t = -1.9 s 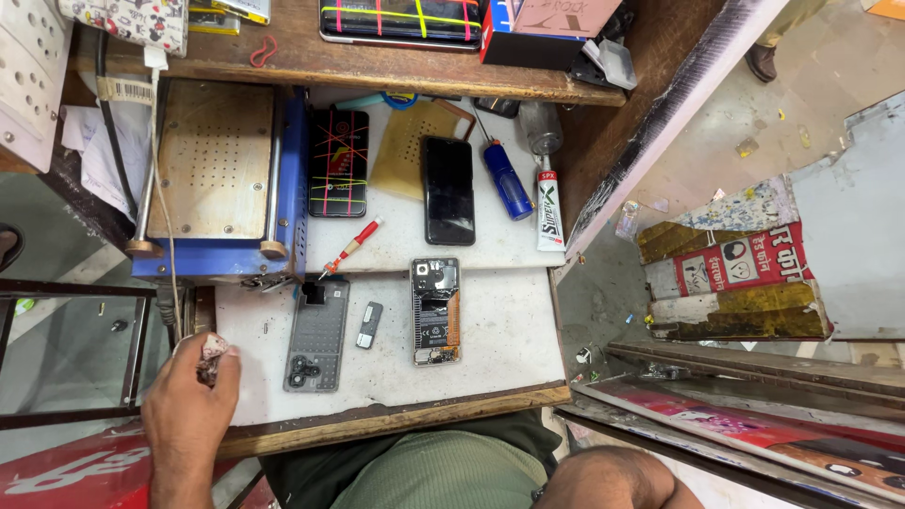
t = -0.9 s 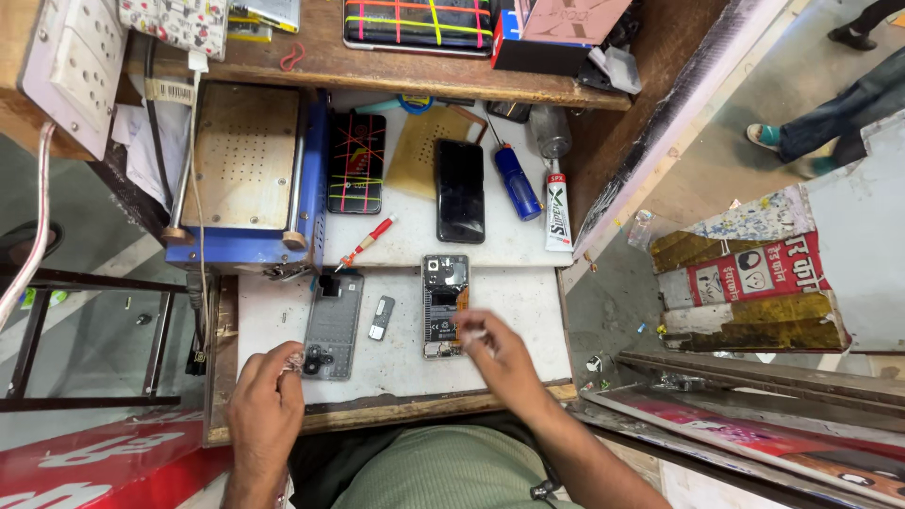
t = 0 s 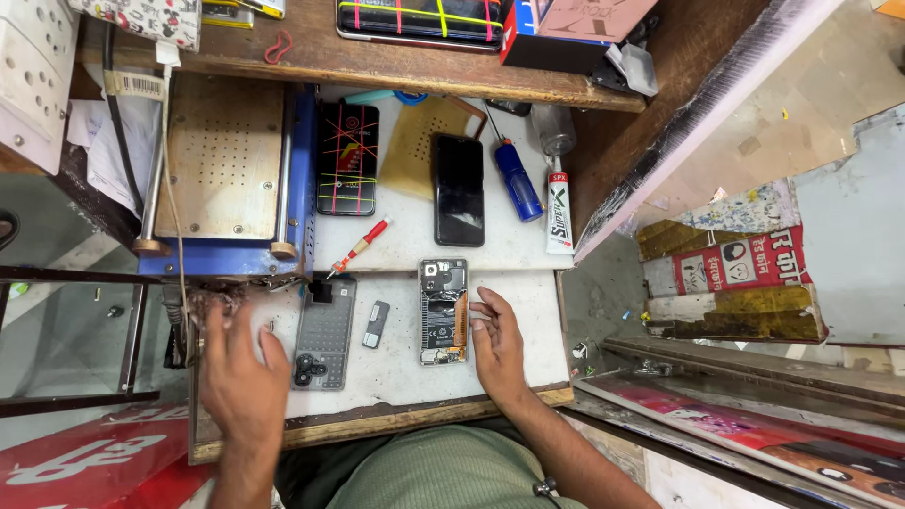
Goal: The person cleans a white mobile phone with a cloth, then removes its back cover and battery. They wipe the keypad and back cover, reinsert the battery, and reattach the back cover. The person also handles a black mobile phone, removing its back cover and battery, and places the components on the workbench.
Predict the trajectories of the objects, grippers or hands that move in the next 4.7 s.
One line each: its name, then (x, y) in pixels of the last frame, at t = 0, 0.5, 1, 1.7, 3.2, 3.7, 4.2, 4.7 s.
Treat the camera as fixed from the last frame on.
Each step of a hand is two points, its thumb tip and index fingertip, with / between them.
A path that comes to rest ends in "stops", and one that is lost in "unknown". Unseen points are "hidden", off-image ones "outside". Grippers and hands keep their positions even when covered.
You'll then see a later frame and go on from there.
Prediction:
white opened phone body: (443, 311) (443, 311) (443, 311) (431, 310) (427, 332) (422, 331) (427, 335) (440, 338)
left hand: (267, 325)/(246, 302) outside/(427, 478) unknown
right hand: (475, 320)/(481, 285) (472, 323)/(482, 287) (471, 322)/(480, 287) (469, 352)/(465, 317) outside (478, 374)/(468, 377) (465, 296)/(459, 272) (472, 291)/(469, 280)

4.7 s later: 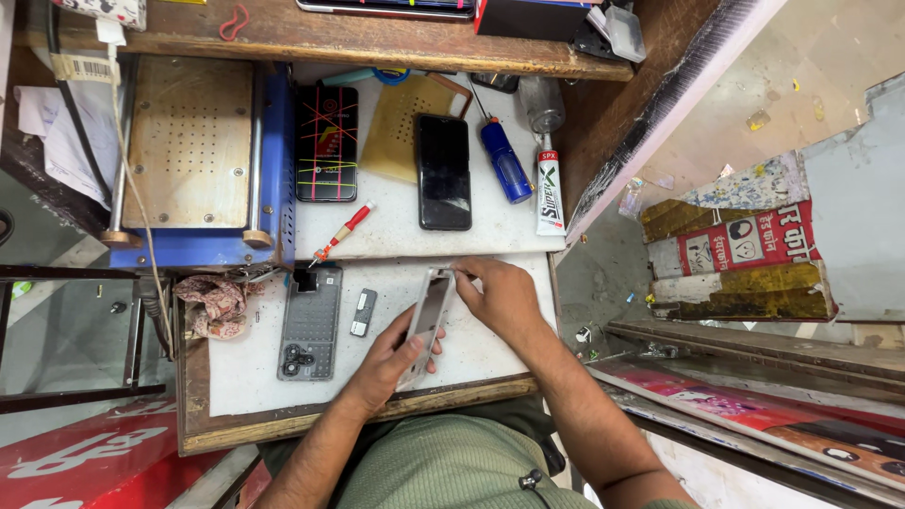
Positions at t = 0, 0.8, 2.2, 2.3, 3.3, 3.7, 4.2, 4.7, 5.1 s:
white opened phone body: (427, 325) (439, 331) (439, 334) (438, 336) (434, 335) (434, 332) (436, 332) (398, 341) (401, 347)
left hand: (423, 335)/(438, 299) (438, 354)/(443, 311) (437, 363)/(443, 315) (439, 364)/(445, 315) (434, 356)/(442, 312) (435, 352)/(444, 308) (440, 350)/(447, 307) (366, 341)/(418, 322) (364, 347)/(419, 332)
right hand: (457, 276)/(455, 265) (471, 289)/(466, 278) (468, 293)/(461, 292) (465, 291)/(457, 291) (462, 292)/(455, 291) (459, 285)/(451, 283) (461, 290)/(454, 285) (492, 282)/(476, 289) (451, 288)/(438, 267)

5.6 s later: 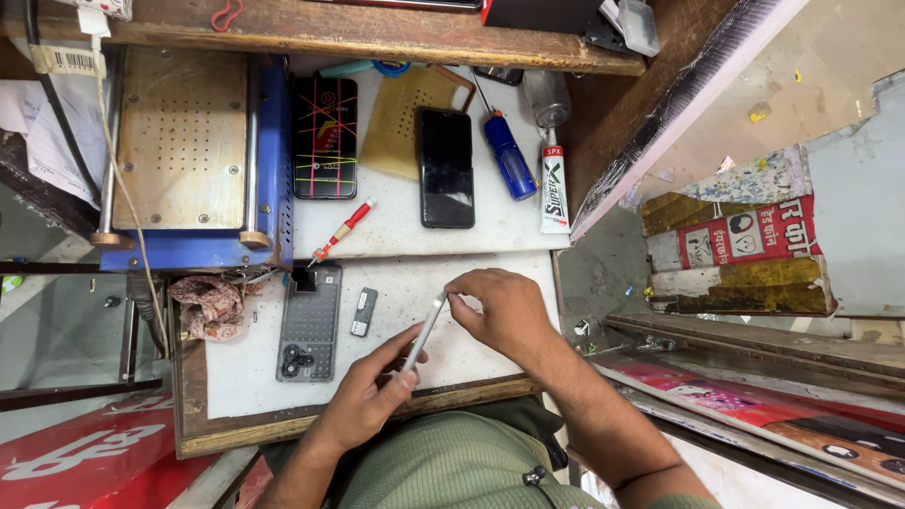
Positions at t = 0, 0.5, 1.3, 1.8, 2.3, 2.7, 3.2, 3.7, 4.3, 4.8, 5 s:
white opened phone body: (423, 336) (422, 346) (435, 351) (437, 316) (420, 305) (420, 305) (427, 306) (440, 320) (440, 320) (439, 323) (435, 327)
left hand: (415, 374)/(422, 328) (423, 380)/(420, 329) (419, 362)/(445, 326) (259, 294)/(246, 287) (257, 285)/(243, 284) (235, 292)/(225, 292) (417, 292)/(417, 277) (444, 262)/(440, 252) stops
right hand: (454, 299)/(452, 289) (451, 306)/(450, 295) (460, 297)/(438, 302) (449, 279)/(431, 272) (433, 274)/(420, 264) (429, 284)/(419, 262) (426, 285)/(418, 258) stops

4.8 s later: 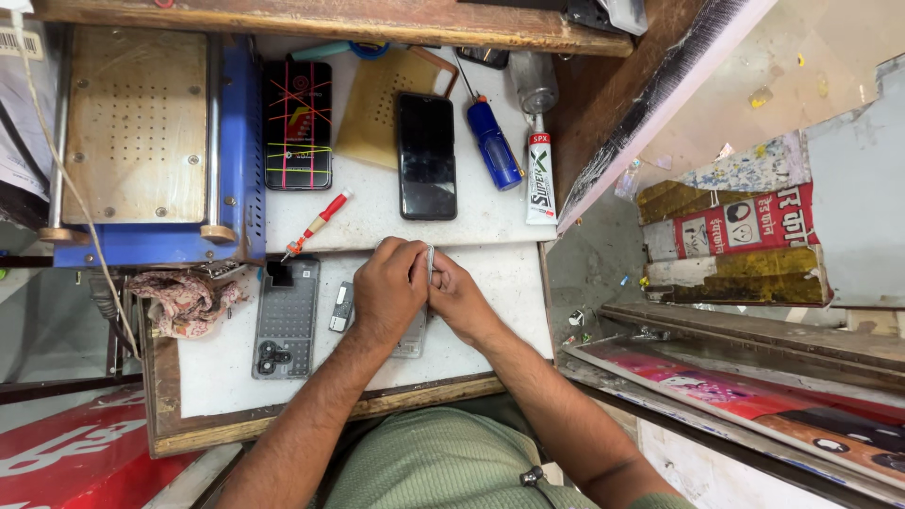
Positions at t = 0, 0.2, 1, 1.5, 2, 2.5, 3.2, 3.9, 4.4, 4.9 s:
pink patterned cloth: (187, 301) (187, 301) (187, 301) (187, 301) (187, 301) (188, 323) (439, 261) (421, 246) (439, 347) (297, 375)
white opened phone body: (417, 320) (413, 324) (408, 324) (410, 312) (435, 319) (419, 304) (437, 326) (445, 287) (445, 259) (446, 278)
left hand: (422, 255)/(421, 245) (425, 254)/(423, 245) (426, 257)/(424, 252) (411, 259)/(412, 242) (222, 282)/(207, 284) (189, 328)/(170, 322) (435, 298)/(441, 276) (420, 262)/(416, 235) (435, 359)/(434, 332) (292, 350)/(293, 328)
right hand: (407, 277)/(396, 247) (409, 281)/(395, 247) (402, 283)/(392, 250) (409, 280)/(394, 244) (427, 271)/(409, 257) (453, 243)/(406, 222) (455, 235)/(398, 216) (481, 232)/(433, 193) (503, 227)/(465, 181) (506, 220)/(446, 191)

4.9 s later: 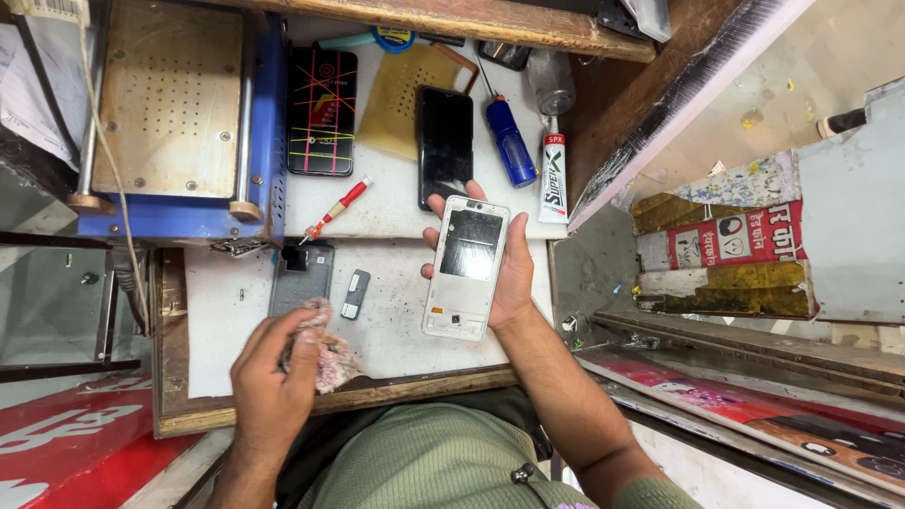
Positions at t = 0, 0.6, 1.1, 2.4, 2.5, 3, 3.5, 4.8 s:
pink patterned cloth: (324, 351) (338, 315) (188, 285) (176, 304) stops
white opened phone body: (465, 267) (463, 294) (459, 290) (468, 287) (471, 288) (446, 278) (421, 293) (416, 265)
left hand: (313, 329)/(314, 308) (331, 307)/(326, 279) (214, 335)/(213, 285) (279, 322)/(273, 310) (261, 328)/(253, 315) (246, 259)/(219, 260) (261, 258)/(231, 256) (255, 244)/(237, 240)
right hand: (526, 212)/(469, 182) (521, 227)/(453, 203) (512, 224)/(444, 201) (490, 257)/(478, 228) (490, 263)/(480, 240) (491, 270)/(486, 255) (461, 306)/(454, 268) (448, 290)/(453, 250)

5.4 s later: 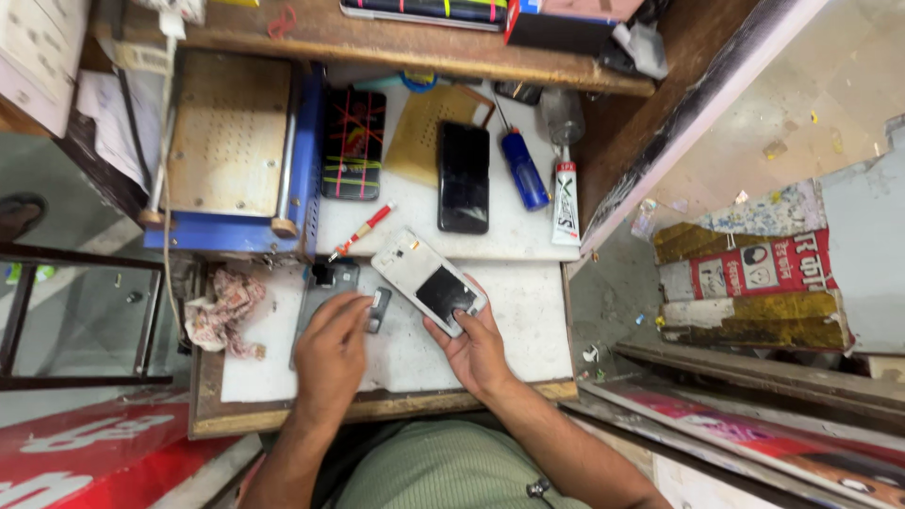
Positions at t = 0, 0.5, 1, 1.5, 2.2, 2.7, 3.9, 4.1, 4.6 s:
white opened phone body: (428, 281) (420, 270) (421, 269) (419, 270) (418, 269) (417, 269) (413, 267) (414, 267) (439, 285)
left hand: (363, 312)/(367, 294) (468, 297)/(465, 287) (472, 296)/(465, 293) (472, 297)/(464, 295) (471, 297)/(462, 298) (472, 298)/(463, 299) (464, 283)/(453, 283) (466, 286)/(455, 286) (292, 286)/(280, 278)
right hand: (454, 307)/(461, 267) (444, 308)/(460, 260) (448, 304)/(461, 261) (446, 302)/(459, 264) (445, 302)/(456, 264) (440, 308)/(455, 264) (439, 318)/(453, 267) (443, 314)/(455, 268) (470, 325)/(471, 276)

